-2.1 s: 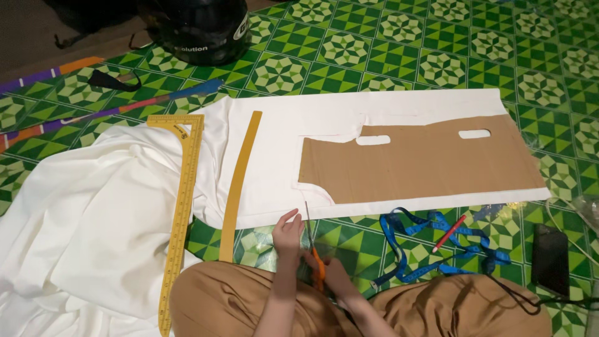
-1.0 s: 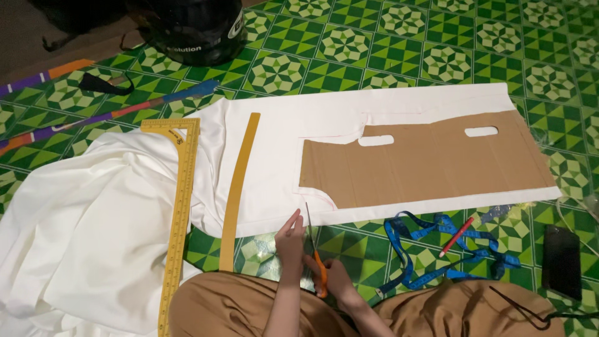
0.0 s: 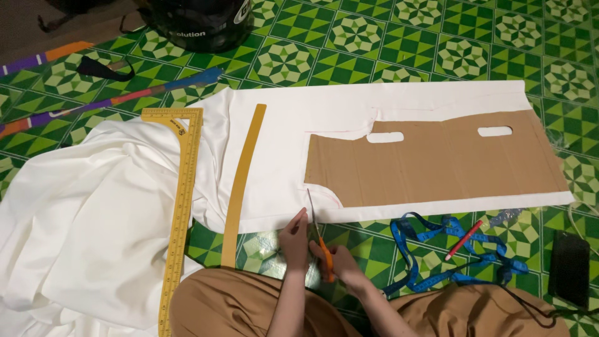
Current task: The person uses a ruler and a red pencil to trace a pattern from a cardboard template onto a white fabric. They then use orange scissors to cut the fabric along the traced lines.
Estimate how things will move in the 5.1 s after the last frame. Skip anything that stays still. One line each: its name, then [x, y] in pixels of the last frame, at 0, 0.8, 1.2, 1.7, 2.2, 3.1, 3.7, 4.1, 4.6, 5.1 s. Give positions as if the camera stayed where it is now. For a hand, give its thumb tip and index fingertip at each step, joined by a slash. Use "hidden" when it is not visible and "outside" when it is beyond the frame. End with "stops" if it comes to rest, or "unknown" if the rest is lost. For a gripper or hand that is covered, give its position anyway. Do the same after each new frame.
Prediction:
orange-handled scissors: [320, 240] [321, 232] [322, 227] [324, 219] [328, 212] [330, 198] [330, 193] [326, 189] stops
right hand: [312, 243]/[324, 267] [312, 237]/[326, 255] [314, 233]/[329, 249] [319, 227]/[336, 241] [324, 222]/[335, 227] [330, 208]/[346, 209] [334, 203]/[347, 200] [331, 201]/[345, 197] [333, 199]/[348, 193] [327, 201]/[342, 197]

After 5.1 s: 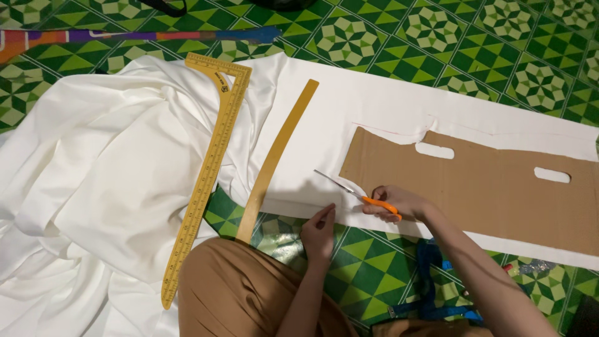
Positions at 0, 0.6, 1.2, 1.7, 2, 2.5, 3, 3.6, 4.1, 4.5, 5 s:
orange-handled scissors: [361, 198] [354, 219] [324, 225] [323, 219] [320, 219] [320, 219] [322, 213] [325, 208] [326, 203] [328, 196] [330, 192]
left hand: [332, 212]/[332, 206] [319, 207]/[323, 201] [298, 190]/[294, 180] [309, 198]/[313, 190] [310, 198]/[312, 190] [309, 199]/[311, 192] [306, 198]/[312, 192] stops
right hand: [363, 211]/[378, 210] [353, 227]/[360, 232] [320, 227]/[315, 246] [317, 219]/[313, 243] [316, 223]/[306, 241] [313, 221]/[308, 238] [315, 215]/[307, 232] [316, 208]/[311, 225] [317, 201]/[315, 222] [320, 194]/[318, 217] [322, 190]/[323, 211]

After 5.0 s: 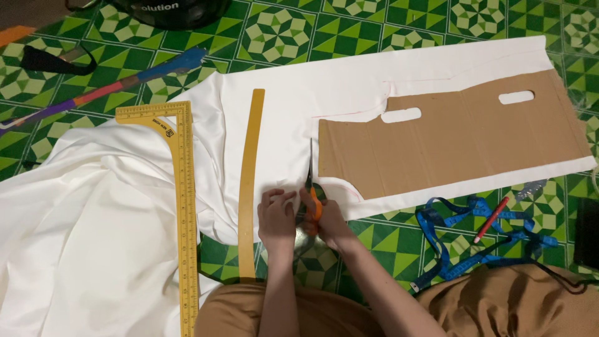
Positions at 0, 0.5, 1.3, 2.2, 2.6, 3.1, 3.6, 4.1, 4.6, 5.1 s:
orange-handled scissors: [312, 189] [312, 183] [312, 168] [313, 155] [313, 154] [312, 149] [312, 144] [313, 140] stops
right hand: [304, 190]/[312, 211] [303, 184]/[308, 203] [305, 168]/[308, 191] [305, 152]/[310, 173] [304, 154]/[308, 177] [303, 147]/[308, 170] [304, 142]/[309, 163] [304, 137]/[310, 159] stops

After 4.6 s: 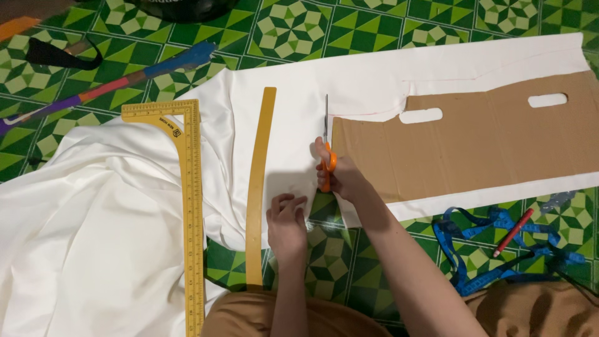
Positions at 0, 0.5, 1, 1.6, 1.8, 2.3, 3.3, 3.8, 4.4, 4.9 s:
orange-handled scissors: [327, 144] [326, 144] [325, 147] [441, 245] [452, 253] [423, 256] [394, 274] [388, 264] stops
left hand: [300, 211]/[305, 200] [299, 211]/[304, 199] [306, 210]/[303, 199] [326, 186]/[325, 175] [327, 174]/[323, 162] [320, 173]/[320, 163] [354, 223]/[353, 211] [358, 233]/[354, 213] stops
right hand: [318, 139]/[322, 164] [318, 141]/[324, 163] [318, 148]/[323, 169] [431, 258]/[433, 275] [441, 266]/[439, 276] [414, 267]/[420, 281] [393, 285]/[405, 306] [385, 273]/[392, 293] [383, 271]/[393, 292] [379, 269]/[394, 291]

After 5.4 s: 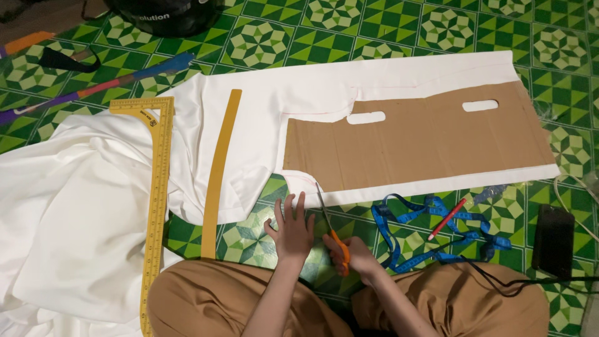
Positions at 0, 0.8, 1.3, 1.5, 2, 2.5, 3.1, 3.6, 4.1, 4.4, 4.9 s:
orange-handled scissors: [331, 230] [335, 226] [337, 221] [337, 221] [339, 216] [341, 210] [341, 204] [341, 197] [343, 192] [343, 189] [343, 186]
right hand: [324, 236]/[338, 258] [329, 233]/[344, 250] [332, 227]/[347, 244] [334, 230]/[350, 244] [336, 226]/[355, 239] [338, 220]/[355, 229] [341, 214]/[359, 220] [342, 206]/[356, 212] [344, 202]/[359, 207] [347, 200]/[356, 206] [347, 198]/[369, 197]

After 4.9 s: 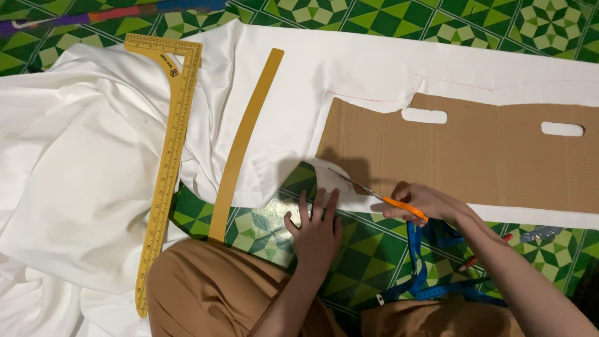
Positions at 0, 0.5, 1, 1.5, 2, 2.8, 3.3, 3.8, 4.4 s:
orange-handled scissors: [382, 198] [381, 192] [377, 188] [372, 183] [368, 182] [360, 180] [355, 177] [351, 176] [393, 214]
right hand: [384, 215]/[409, 219] [384, 208]/[411, 209] [380, 206]/[405, 204] [378, 202]/[397, 198] [372, 200]/[395, 198] [364, 196]/[391, 193] [361, 194]/[388, 190] [359, 195]/[382, 191] [393, 232]/[400, 230]

